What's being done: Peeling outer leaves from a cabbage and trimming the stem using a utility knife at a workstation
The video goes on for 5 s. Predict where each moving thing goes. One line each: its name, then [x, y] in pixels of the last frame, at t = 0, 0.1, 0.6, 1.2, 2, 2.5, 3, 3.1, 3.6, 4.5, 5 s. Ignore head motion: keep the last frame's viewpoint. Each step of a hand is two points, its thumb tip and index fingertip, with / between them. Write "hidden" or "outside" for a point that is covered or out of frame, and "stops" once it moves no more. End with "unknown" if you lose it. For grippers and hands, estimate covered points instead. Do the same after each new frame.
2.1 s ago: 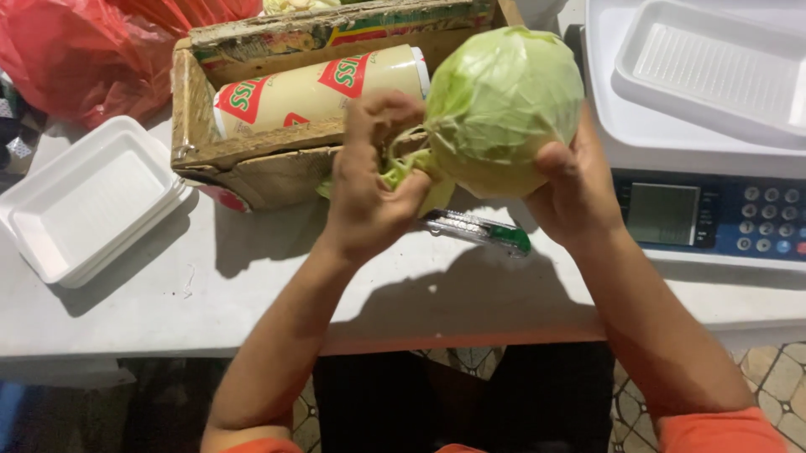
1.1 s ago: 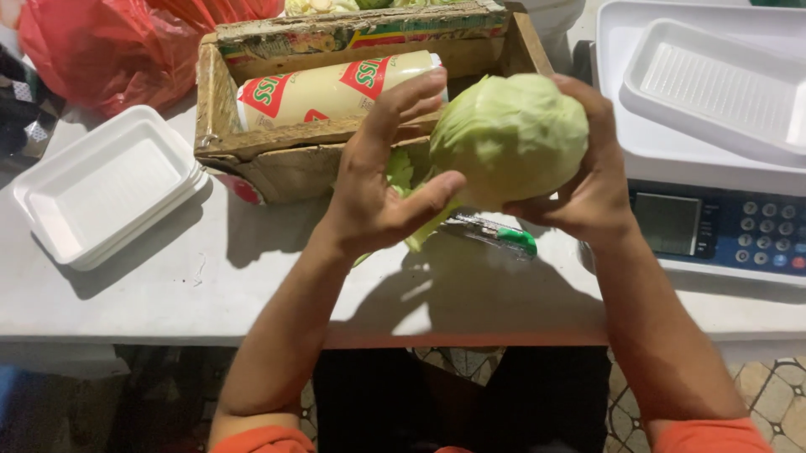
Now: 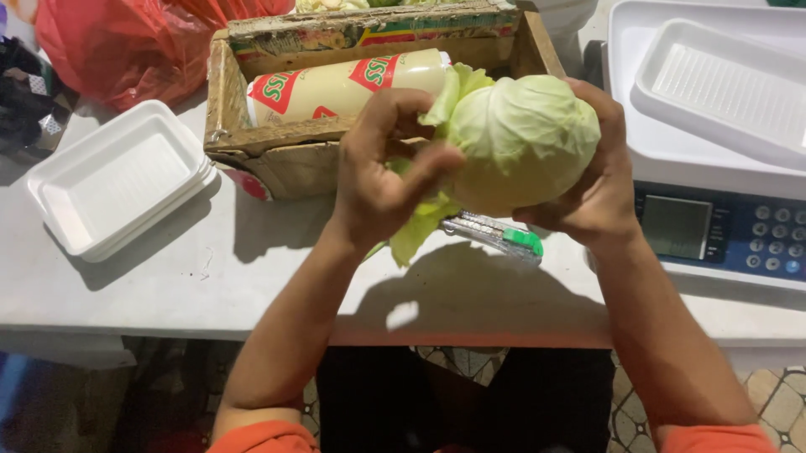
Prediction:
green cabbage head: [519, 143] [515, 143] [522, 138] [525, 132] [530, 124] [529, 127] [516, 140] [517, 138] [532, 131] [522, 137] [514, 136]
left hand: [454, 149]/[433, 115] [467, 166]/[436, 113] [456, 153]/[439, 151] [451, 165]/[431, 162] [449, 159]/[439, 161] [461, 168]/[447, 170] [420, 160]/[419, 164] [417, 149]/[405, 161] [469, 169]/[450, 139] [452, 168]/[435, 152] [435, 157]/[431, 157]
right hand: [519, 217]/[571, 89] [514, 213]/[570, 87] [520, 206]/[576, 81] [522, 197]/[579, 76] [530, 189]/[588, 73] [528, 189]/[584, 75] [518, 202]/[569, 84] [523, 201]/[569, 83] [534, 195]/[586, 74] [519, 199]/[576, 82] [512, 195]/[568, 86]

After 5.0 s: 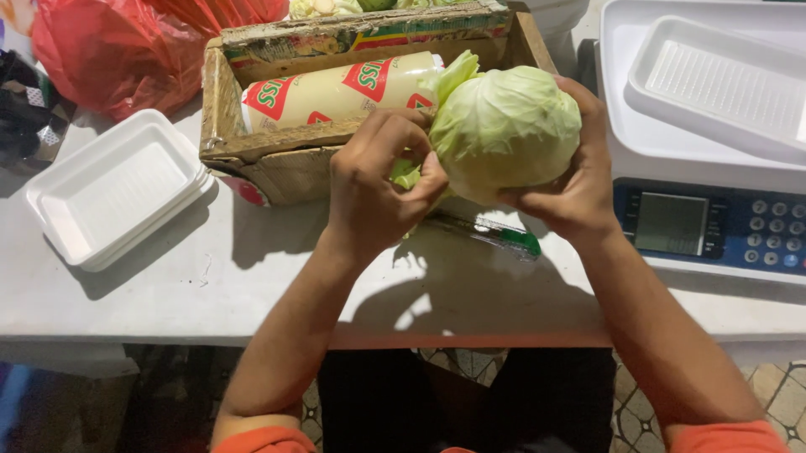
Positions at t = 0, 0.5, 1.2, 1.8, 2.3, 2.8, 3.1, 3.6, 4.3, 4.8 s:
green cabbage head: [505, 135] [505, 134] [526, 175] [446, 228] [428, 251] [435, 246] [447, 263] [451, 256] stops
clear and green utility knife: [491, 233] [491, 233] [491, 233] [491, 233] [532, 197] [549, 191] [575, 257] [500, 293] [506, 298] [517, 282]
left hand: [427, 157]/[423, 157] [444, 152]/[433, 152] [490, 234]/[443, 191] [452, 277]/[399, 174] [416, 289]/[390, 202] [444, 272]/[405, 200] [457, 298]/[427, 212] [463, 295]/[426, 207] stops
right hand: [505, 193]/[557, 84] [498, 195]/[553, 85] [525, 227]/[587, 150] [511, 245]/[506, 207] [541, 246]/[533, 216] [581, 219]/[574, 232] [562, 280]/[585, 222] [514, 313]/[491, 258] [511, 313]/[497, 247] [527, 286]/[504, 233]

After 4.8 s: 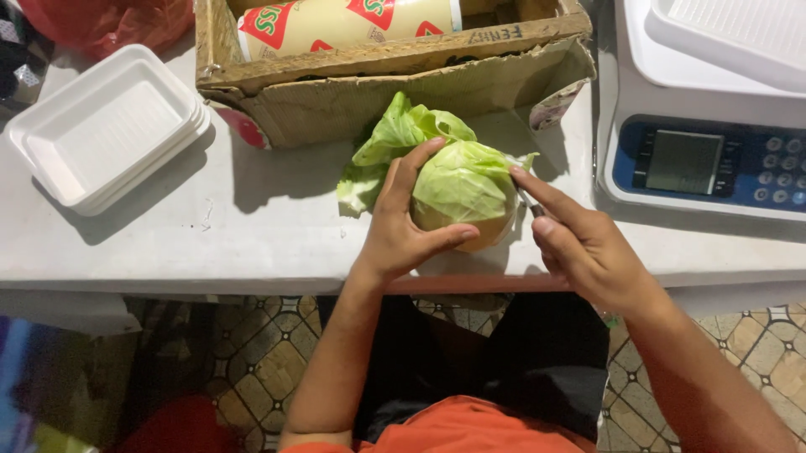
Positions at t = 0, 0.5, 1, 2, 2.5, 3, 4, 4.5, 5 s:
green cabbage head: [463, 194] [478, 197] [474, 198] [458, 198] [474, 189] [503, 194] [539, 172] [516, 162] [504, 163]
clear and green utility knife: [534, 210] [591, 250] [602, 235] [589, 206] stops
green cabbage leaf: hidden hidden [507, 173] [469, 130] [457, 116] [462, 135] [438, 199] stops
left hand: [475, 231]/[441, 143] [495, 242]/[462, 155] [508, 163]/[504, 150] [452, 137]/[455, 129] [447, 126]/[451, 115] [450, 151]/[455, 145] [450, 205]/[436, 83] [476, 173]/[477, 100] [464, 124]/[482, 100]
right hand: [539, 222]/[516, 170] [558, 184]/[528, 138] [575, 177]/[539, 128] [461, 224]/[519, 147] [439, 236]/[518, 141] [487, 252]/[573, 151] [561, 218]/[570, 152] [590, 188]/[548, 146] [573, 187]/[514, 160]

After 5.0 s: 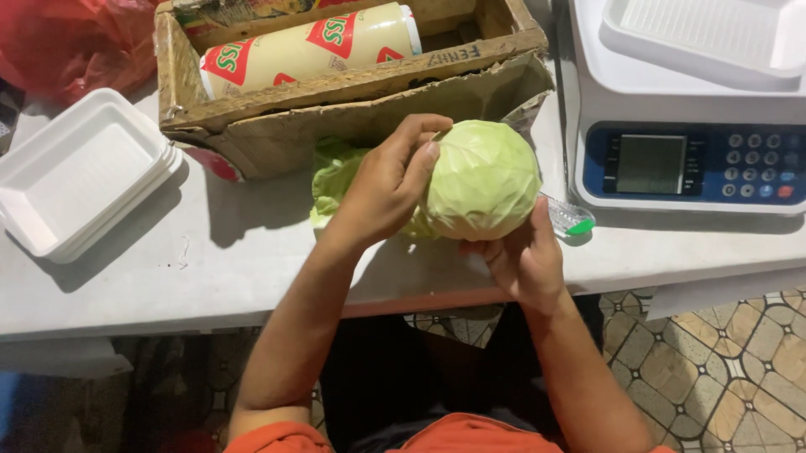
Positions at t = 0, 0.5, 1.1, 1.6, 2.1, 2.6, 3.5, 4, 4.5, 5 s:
green cabbage head: [480, 180] [476, 185] [471, 190] [473, 193] [474, 193] [472, 196] [460, 209] [458, 209] [482, 202] [490, 190]
bunch of pale cabbage leaves: hidden hidden hidden hidden hidden hidden hidden [458, 129] [425, 123] [440, 95]
left hand: [434, 146]/[451, 121] [491, 221]/[468, 134] [478, 219]/[465, 141] [458, 188]/[455, 192] [501, 215]/[500, 182] [480, 166]/[472, 166] [500, 195]/[502, 168] [456, 96]/[454, 106] [400, 68]/[409, 83] [455, 145]/[438, 116]
right hand: [550, 199]/[490, 175] [521, 205]/[504, 162] [516, 221]/[503, 158] [482, 236]/[506, 161] [496, 231]/[508, 165] [479, 241]/[510, 163] [468, 258]/[499, 166] [466, 261]/[498, 167] [509, 235]/[496, 169] [532, 212]/[506, 161]

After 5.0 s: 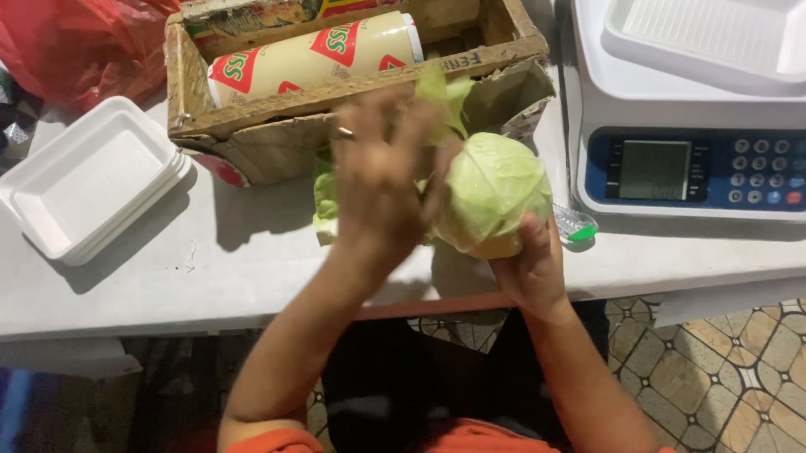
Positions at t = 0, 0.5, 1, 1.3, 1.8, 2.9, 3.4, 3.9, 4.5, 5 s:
green cabbage head: [491, 195] [490, 195] [487, 197] [485, 196] [485, 194] [487, 195] [487, 213] [484, 230] [490, 227] [496, 200]
bunch of pale cabbage leaves: [441, 101] [434, 104] [433, 105] [430, 105] [429, 103] [419, 109] [408, 136] [433, 179] [431, 175] [438, 178]
left hand: [455, 151]/[438, 122] [489, 223]/[458, 194] [465, 218]/[454, 197] [471, 225]/[450, 203] [460, 208]/[462, 191] [470, 204]/[451, 200] [373, 117]/[372, 120] [432, 195]/[456, 143] [446, 177]/[464, 151] [449, 173]/[453, 158]
right hand: [532, 218]/[507, 166] [512, 223]/[520, 172] [507, 221]/[526, 174] [503, 223]/[524, 173] [503, 217]/[522, 172] [519, 212]/[513, 171] [531, 238]/[513, 173] [533, 258]/[494, 189] [540, 253]/[520, 177] [525, 212]/[527, 166]

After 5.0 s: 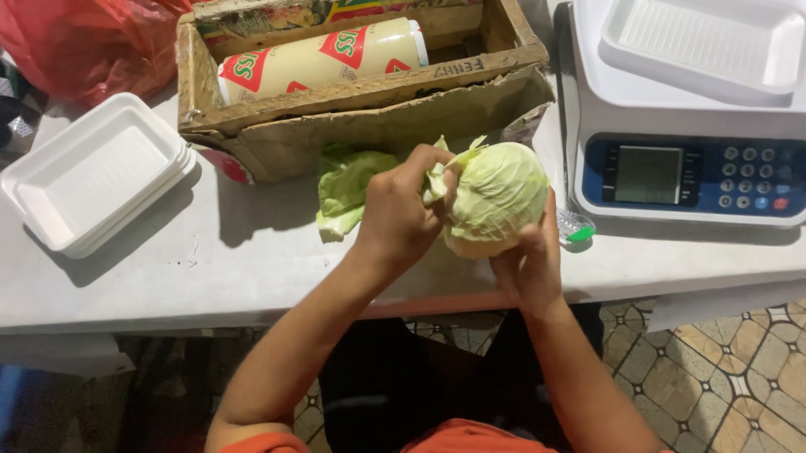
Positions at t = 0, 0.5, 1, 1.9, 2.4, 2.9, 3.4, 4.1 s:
green cabbage head: [496, 199] [507, 204] [534, 207] [514, 185] [496, 196] [449, 214] [464, 230] [554, 271]
bunch of pale cabbage leaves: [443, 174] [448, 168] [449, 166] [400, 175] stops
left hand: [452, 171]/[456, 156] [448, 159]/[445, 167] [442, 151]/[444, 159] [472, 213]/[427, 152] [493, 238]/[445, 162] [394, 211]/[435, 174] [414, 232]/[445, 182] [521, 309]/[507, 210]
right hand: [525, 210]/[527, 167] [544, 216]/[519, 172] [594, 209]/[523, 179] [560, 209]/[508, 171] [520, 248]/[557, 178] [506, 275]/[511, 246] [482, 308]/[539, 222] [506, 341]/[610, 239]

